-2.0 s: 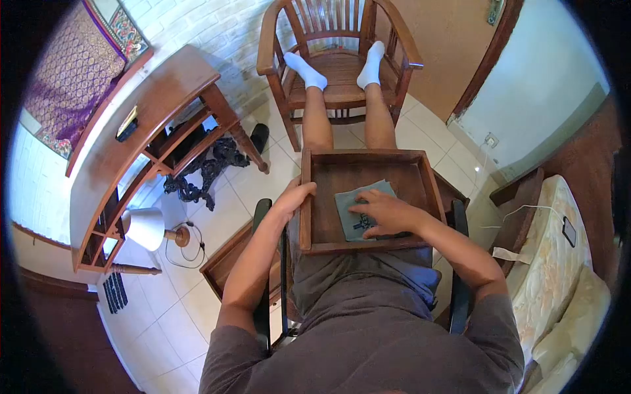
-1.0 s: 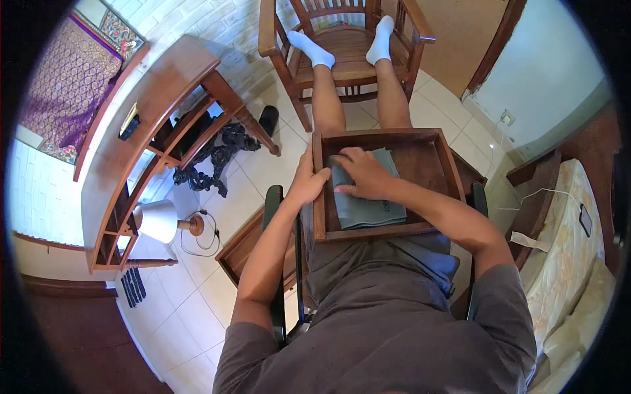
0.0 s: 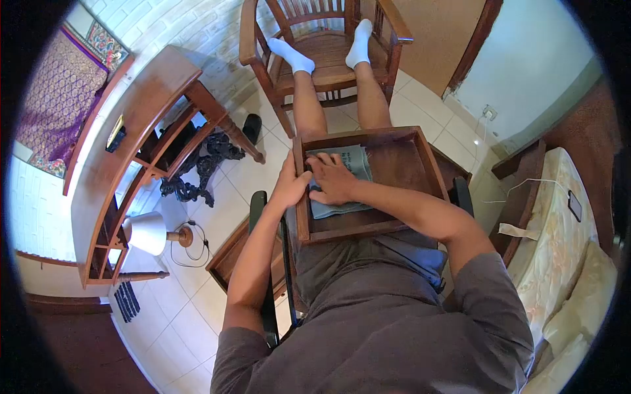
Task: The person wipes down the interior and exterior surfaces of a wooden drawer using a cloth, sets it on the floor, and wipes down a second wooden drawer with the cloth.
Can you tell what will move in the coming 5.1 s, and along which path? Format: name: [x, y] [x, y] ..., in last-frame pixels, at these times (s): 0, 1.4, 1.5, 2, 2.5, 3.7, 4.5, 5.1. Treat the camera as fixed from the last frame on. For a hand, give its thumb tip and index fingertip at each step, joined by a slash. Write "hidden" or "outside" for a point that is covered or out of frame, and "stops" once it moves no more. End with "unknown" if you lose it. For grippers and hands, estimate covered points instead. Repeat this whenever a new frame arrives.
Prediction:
blue-gray cloth: [340, 181] [404, 181] [401, 180] [399, 180] [367, 182] [340, 183] [340, 183] [340, 190]
right hand: [313, 195]/[311, 162] [383, 171]/[403, 146] [381, 167]/[403, 145] [382, 170]/[402, 147] [336, 198]/[335, 161] [324, 205]/[322, 164] [317, 208]/[313, 165] [315, 219]/[315, 177]

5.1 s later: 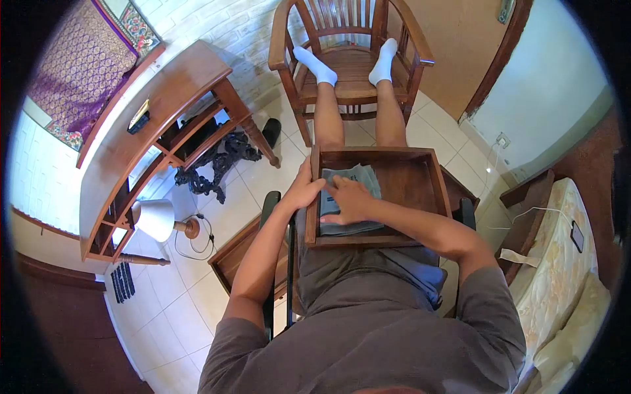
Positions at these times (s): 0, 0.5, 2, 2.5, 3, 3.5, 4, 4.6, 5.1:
wooden drawer: [377, 197] [379, 197] [377, 198] [378, 197] [377, 171] [377, 171] [378, 195] stops
blue-gray cloth: [351, 199] [343, 219] [400, 206] [400, 192] [400, 191] [359, 199] [331, 152] [376, 156] [430, 168]
left hand: [320, 180]/[317, 151] [320, 181]/[317, 154] [321, 180]/[318, 154] [321, 179]/[318, 152] [398, 298]/[429, 262] [331, 263]/[339, 253] [320, 168]/[314, 159] stops
right hand: [324, 224]/[329, 184] [326, 236]/[326, 235] [404, 202]/[420, 209] [401, 179]/[416, 188] [401, 202]/[410, 204] [354, 203]/[353, 197] [331, 159]/[331, 143] [372, 165]/[377, 153] [427, 167]/[432, 165]

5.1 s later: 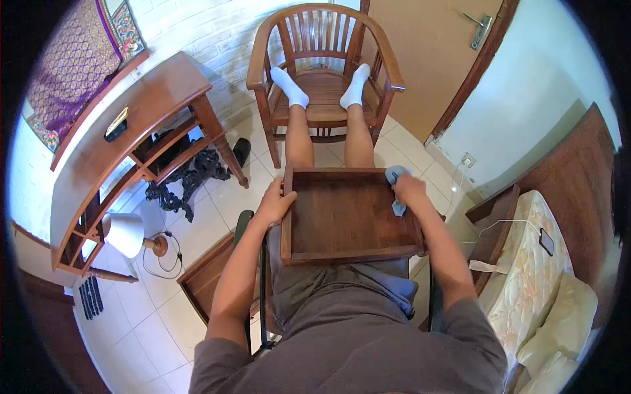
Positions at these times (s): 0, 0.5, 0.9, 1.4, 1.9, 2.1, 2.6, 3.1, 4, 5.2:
blue-gray cloth: [397, 188] [394, 190] [409, 221] [393, 244] [370, 246] [322, 247] [294, 264] [331, 257] [272, 237] [304, 239]
left hand: [293, 193]/[287, 180] [294, 190]/[285, 183] [293, 188]/[286, 183] [293, 188]/[287, 183] [295, 188]/[287, 185] [295, 189]/[286, 185] [295, 188]/[288, 186] [294, 192]/[287, 184] [270, 170]/[270, 168] outside
right hand: [394, 188]/[399, 185] [395, 187]/[401, 177] [413, 229]/[415, 217] [401, 257]/[396, 223] [348, 263]/[358, 247] [295, 268]/[305, 253] [305, 289]/[289, 271] [339, 267]/[319, 263] [277, 268]/[264, 238] [300, 267]/[281, 254]

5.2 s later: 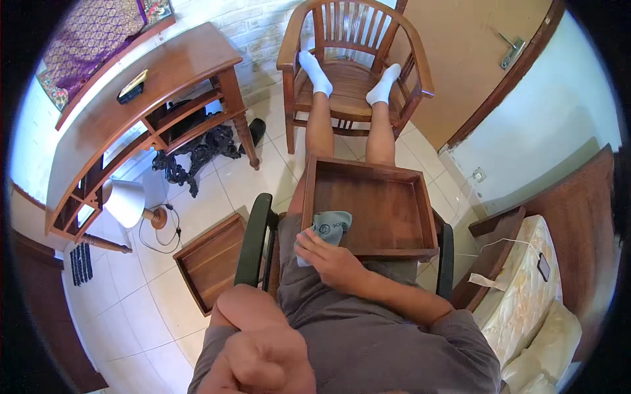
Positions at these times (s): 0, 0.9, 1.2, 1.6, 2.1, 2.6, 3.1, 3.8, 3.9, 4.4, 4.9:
wooden drawer: [368, 208] [368, 210] [368, 211] [368, 211] [368, 212] [367, 214] [372, 213] [377, 198] [373, 192] [364, 187] [377, 189]
blue-gray cloth: [325, 231] [319, 163] [351, 164] [404, 172] [369, 185] [408, 223] [373, 240] [393, 144] [423, 128] [420, 143] [335, 162]
left hand: outside [307, 152]/[303, 148] [322, 174]/[306, 147] [321, 178]/[311, 157] [319, 177]/[311, 159] [318, 176]/[309, 155] [317, 172]/[309, 147] [283, 129]/[297, 151] [279, 132]/[291, 145] [284, 132]/[297, 142] [263, 122]/[299, 125]
right hand: [317, 260]/[300, 244] [309, 173]/[311, 149] [351, 187]/[355, 158] [396, 182]/[405, 165] [378, 199]/[365, 184] [401, 239]/[403, 235] [346, 263]/[360, 247] [389, 149]/[401, 145] [425, 116]/[423, 117] [407, 194]/[405, 147] [289, 192]/[316, 132]

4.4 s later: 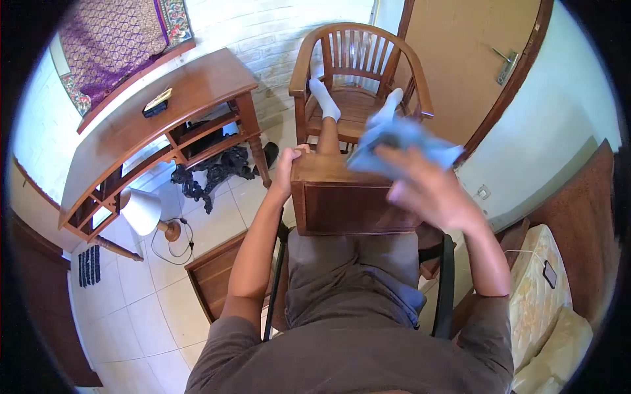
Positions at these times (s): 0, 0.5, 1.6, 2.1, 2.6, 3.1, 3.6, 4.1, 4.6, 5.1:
wooden drawer: [361, 192] [369, 192] [373, 196] [380, 193] [384, 199] [380, 195] [371, 191] [377, 195] [368, 190] [370, 192]
blue-gray cloth: [402, 150] [337, 172] [340, 174] [438, 175] [439, 184] [435, 182] [414, 178] [379, 170] [435, 176] [396, 169]
left hand: [295, 149]/[306, 158] [277, 139]/[307, 143] [254, 158]/[297, 145] [311, 140]/[303, 144] outside [389, 182]/[363, 161] [315, 153]/[308, 138] [281, 163]/[289, 144] [284, 154]/[294, 143] [291, 163]/[286, 142]
right hand: [393, 192]/[391, 155] [298, 196]/[320, 147] [294, 193]/[294, 162] [427, 180]/[435, 163] [423, 186]/[436, 165] [421, 187]/[434, 167] [364, 175]/[387, 149] [332, 191]/[332, 159] [397, 170]/[413, 152] [358, 193]/[366, 153]

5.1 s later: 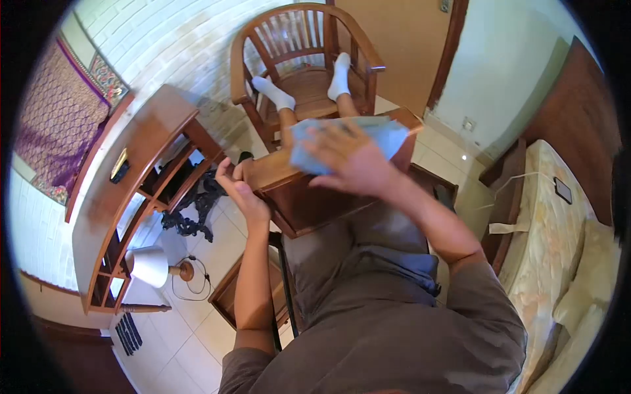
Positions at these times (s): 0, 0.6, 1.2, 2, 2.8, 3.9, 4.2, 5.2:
wooden drawer: [330, 177] [344, 172] [349, 143] [343, 164] [354, 164] [366, 148] [368, 148] [380, 152]
blue-gray cloth: [345, 144] [369, 126] [426, 88] [299, 145] [405, 105] [439, 205] [445, 200] [445, 200]
left hand: [235, 182]/[230, 160] [240, 180]/[230, 164] [285, 182]/[262, 140] [312, 186]/[282, 148] [316, 180]/[293, 154] [310, 179]/[293, 150] [313, 186]/[294, 151] [322, 197]/[303, 156]
right hand: [315, 184]/[305, 141] [437, 136]/[412, 121] [332, 159]/[356, 75] [284, 242]/[259, 163] [366, 168]/[371, 104] [434, 230]/[439, 203] [453, 133]/[455, 118] [443, 113]/[448, 100]

